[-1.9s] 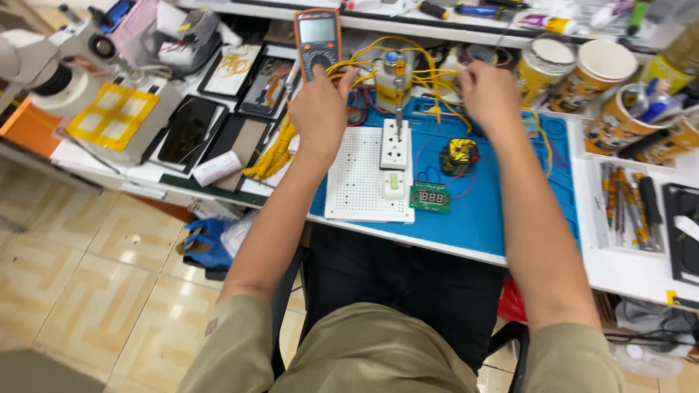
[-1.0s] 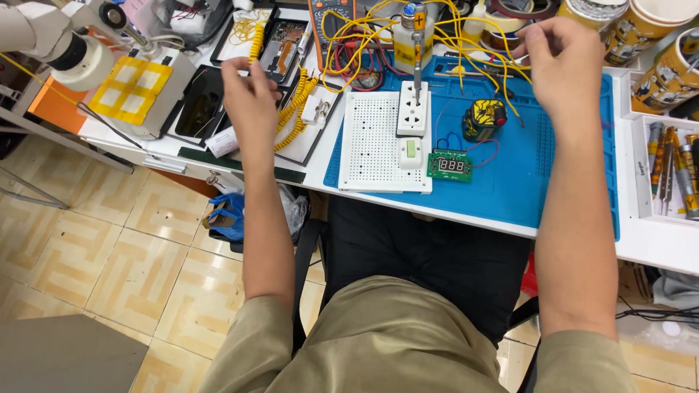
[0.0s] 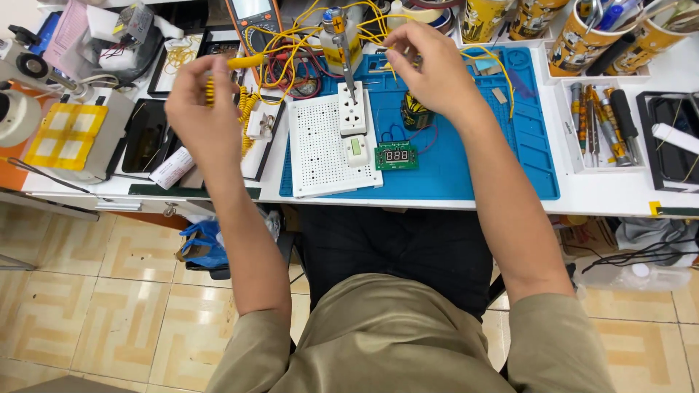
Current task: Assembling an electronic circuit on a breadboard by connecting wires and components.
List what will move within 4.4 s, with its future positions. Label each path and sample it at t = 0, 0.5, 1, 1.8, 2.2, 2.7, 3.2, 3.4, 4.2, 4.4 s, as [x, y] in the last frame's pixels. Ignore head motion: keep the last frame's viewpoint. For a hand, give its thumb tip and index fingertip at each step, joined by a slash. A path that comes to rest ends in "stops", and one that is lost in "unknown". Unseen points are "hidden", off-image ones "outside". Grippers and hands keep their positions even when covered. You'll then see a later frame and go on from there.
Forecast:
white perforated board with socket and switch: [333, 145] [336, 145] [350, 150] [337, 153] stops
gray and orange precision screwdriver: [344, 55] [344, 55] [344, 55] [328, 43] [339, 57] [331, 69] [333, 70] [340, 80] [339, 73] [329, 66]
orange precision screwdriver with silver cap: hidden hidden [370, 71] [347, 81] [363, 60] [353, 66] [359, 63] [364, 71] [356, 80] [362, 72]
yellow coiled cable: [238, 98] [229, 128] stops
tangle of yellow wires: [384, 35] [415, 54] stops
left hand: [220, 60]/[224, 62] [352, 194]/[346, 155] [381, 192]/[372, 175] [338, 35]/[324, 34] [353, 54]/[349, 21] [340, 47]/[345, 42] [343, 63]/[349, 41] [349, 79]/[352, 61] [342, 54]/[340, 39] [329, 46]/[328, 30]
right hand: [391, 53]/[386, 47] [341, 91]/[335, 31] [364, 65]/[364, 43] [348, 100]/[330, 57] [360, 72]/[368, 30] [351, 77]/[351, 36] [361, 58]/[370, 43] [357, 70]/[361, 63] [353, 78]/[353, 55] [358, 72]/[363, 45]

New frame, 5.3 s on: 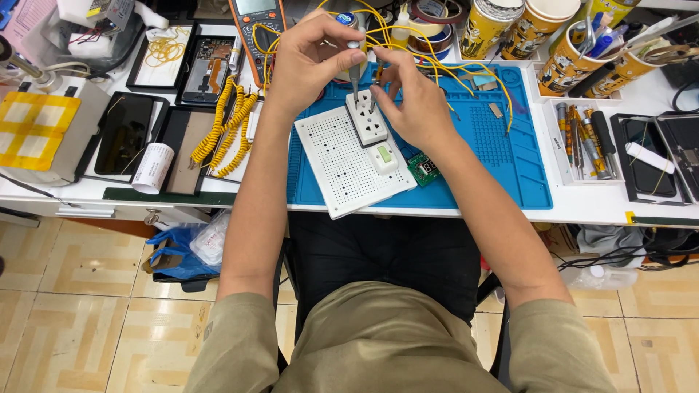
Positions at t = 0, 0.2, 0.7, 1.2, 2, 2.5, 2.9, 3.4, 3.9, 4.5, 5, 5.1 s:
gray and orange precision screwdriver: [354, 72] [357, 74] [365, 88] [361, 79] [353, 61] [351, 63] [350, 65] [351, 62] [356, 73] [359, 87] [349, 64] [353, 69]
orange precision screwdriver with silver cap: [377, 80] [374, 79] [388, 77] [390, 85] [397, 81] [372, 107] [377, 99] [394, 73] [380, 88] [390, 63] [379, 78] [381, 74]
left hand: [363, 53]/[362, 35] [364, 55]/[361, 36] [375, 83]/[375, 68] [368, 64]/[369, 50] [355, 39]/[357, 21] [354, 41]/[357, 25] [354, 40]/[356, 30] [350, 34]/[354, 22] [363, 46]/[361, 37] [367, 72]/[369, 60] [355, 45]/[357, 32] [357, 50]/[361, 35]
right hand: [373, 89]/[379, 50] [371, 95]/[373, 53] [379, 84]/[396, 51] [381, 84]/[390, 56] [385, 87]/[399, 56] [365, 124]/[355, 83] [372, 110]/[363, 69] [386, 84]/[400, 40] [377, 98]/[372, 65] [383, 64]/[397, 34] [379, 77]/[378, 57] [375, 80]/[385, 48]

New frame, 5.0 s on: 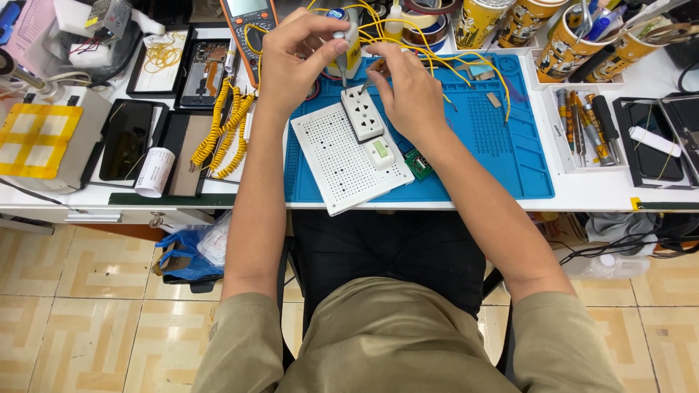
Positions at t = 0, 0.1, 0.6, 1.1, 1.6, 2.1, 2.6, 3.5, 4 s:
gray and orange precision screwdriver: [341, 59] [345, 63] [340, 52] [351, 68] [346, 56] [349, 66] [358, 81] [352, 76] [334, 53]
orange precision screwdriver with silver cap: [372, 72] [374, 68] [373, 74] [380, 72] [386, 65] [377, 74] [371, 80] [383, 67] [373, 67]
left hand: [345, 39]/[346, 26] [348, 44]/[351, 28] [338, 28]/[340, 16] [355, 45]/[357, 34] [345, 37]/[346, 18] [351, 44]/[353, 27] [364, 71]/[372, 56] [359, 62]/[357, 47] [336, 32]/[338, 14]
right hand: [372, 71]/[370, 51] [369, 74]/[377, 41] [367, 79]/[372, 60] [369, 77]/[373, 59] [377, 70]/[385, 36] [371, 80]/[374, 43] [364, 90]/[368, 61] [376, 72]/[375, 68] [363, 74]/[372, 46]

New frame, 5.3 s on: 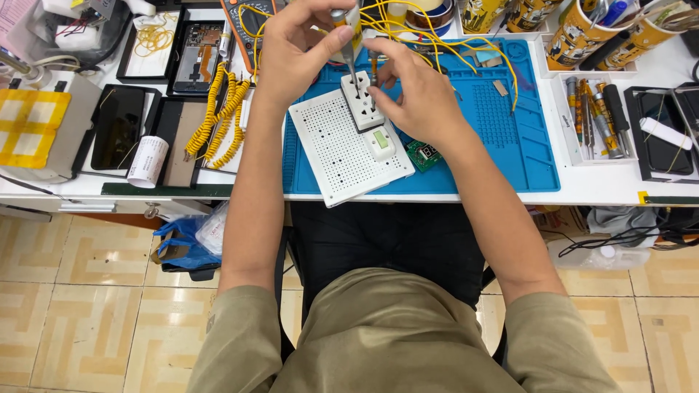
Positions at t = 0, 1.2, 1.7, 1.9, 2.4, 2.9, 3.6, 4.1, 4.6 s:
gray and orange precision screwdriver: [347, 52] [342, 47] [347, 52] [346, 51] [350, 56] [350, 60] [361, 83] [311, 56] [324, 65]
orange precision screwdriver with silver cap: [374, 71] [385, 56] [377, 63] [376, 59] [381, 64] [383, 67] [378, 74] [365, 88] [358, 95]
left hand: [349, 31]/[350, 6] [346, 27]/[347, 5] [355, 38]/[357, 8] [355, 37]/[357, 12] [360, 36]/[364, 16] [362, 41]/[365, 19] [376, 64]/[382, 38] [321, 34]/[315, 31] [339, 42]/[341, 23]
right hand: [373, 90]/[369, 42] [378, 71]/[399, 16] [372, 81]/[377, 30] [373, 82]/[373, 30] [379, 70]/[387, 37] [379, 75]/[391, 30] [375, 92]/[379, 41] [358, 105]/[368, 60] [351, 112]/[358, 70]

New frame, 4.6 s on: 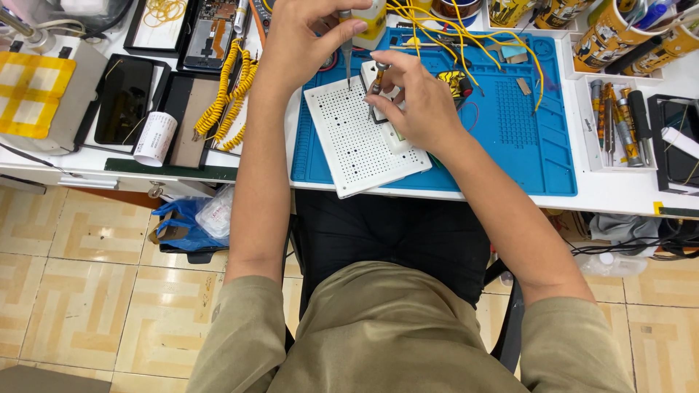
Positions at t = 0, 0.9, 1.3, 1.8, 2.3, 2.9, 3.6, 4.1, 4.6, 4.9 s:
white perforated board with socket and switch: [366, 133] [366, 133] [366, 133] [366, 133] [366, 133] [371, 138] [360, 140] [354, 146] [361, 138] [366, 138]
gray and orange precision screwdriver: [346, 47] [351, 50] [354, 75] [357, 63] [351, 58] [474, 88] [414, 87] [422, 79] stops
orange precision screwdriver with silver cap: [377, 82] [378, 83] [379, 82] [372, 97] [369, 97] [408, 91] [462, 92] stops
green circuit board with digital display: [437, 159] [437, 159] [437, 159] [437, 159] [437, 159] [437, 159] [437, 159] [446, 144] [475, 154] [501, 170]
left hand: [364, 23]/[369, 3] [365, 21]/[369, 4] [373, 42]/[376, 25] [377, 42]/[379, 28] [369, 37]/[364, 32] [354, 86]/[358, 80] [343, 95]/[345, 86] [341, 86]/[339, 95] [328, 81]/[329, 105] [337, 93]/[331, 112]
right hand: [368, 99]/[380, 55] [369, 101]/[377, 56] [375, 91]/[382, 55] [366, 111]/[360, 79] [368, 113]/[360, 80] [372, 106]/[362, 71] [523, 18]/[517, 25] [451, 168]/[454, 130] [467, 176]/[473, 140] [493, 197]/[498, 161]

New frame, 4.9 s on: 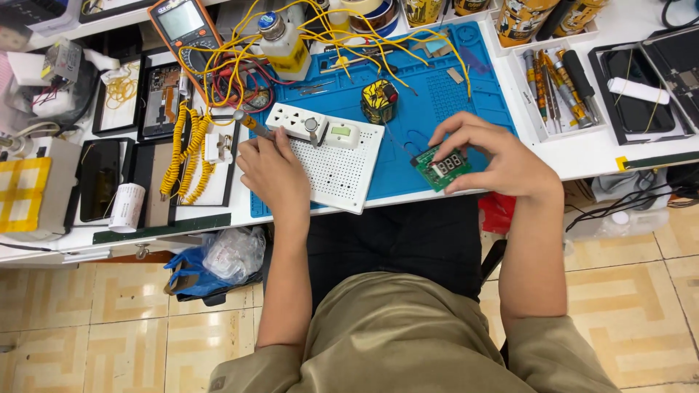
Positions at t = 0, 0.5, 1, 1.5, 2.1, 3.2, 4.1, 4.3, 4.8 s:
white perforated board with socket and switch: [322, 162] [334, 167] [339, 167] [348, 135] [333, 139] stops
gray and orange precision screwdriver: [256, 127] [256, 127] [256, 127] [256, 127] [252, 127] [252, 117] [250, 118] [253, 119] [264, 111]
orange precision screwdriver with silver cap: [312, 131] [312, 131] [312, 131] [312, 131] [297, 115] [280, 116] [302, 110] [292, 112] [300, 109]
green circuit board with digital display: [443, 166] [439, 126] stops
yellow and black transformer: [379, 102] [379, 102] [387, 103] [409, 85] stops
left hand: [278, 130]/[280, 146] [303, 149]/[290, 154] [322, 153]/[293, 102] [326, 125]/[298, 101] [307, 110]/[303, 99] [319, 92]/[312, 81] [328, 93]/[321, 68] [330, 95]/[326, 72] [337, 97]/[324, 55]
right hand: [440, 194]/[434, 159] [425, 143]/[429, 119] [393, 120]/[367, 90] [395, 93]/[386, 51] [332, 100]/[334, 59] [336, 95]/[337, 71] [347, 89]/[353, 54] [339, 100]/[340, 70] [349, 101]/[350, 61]

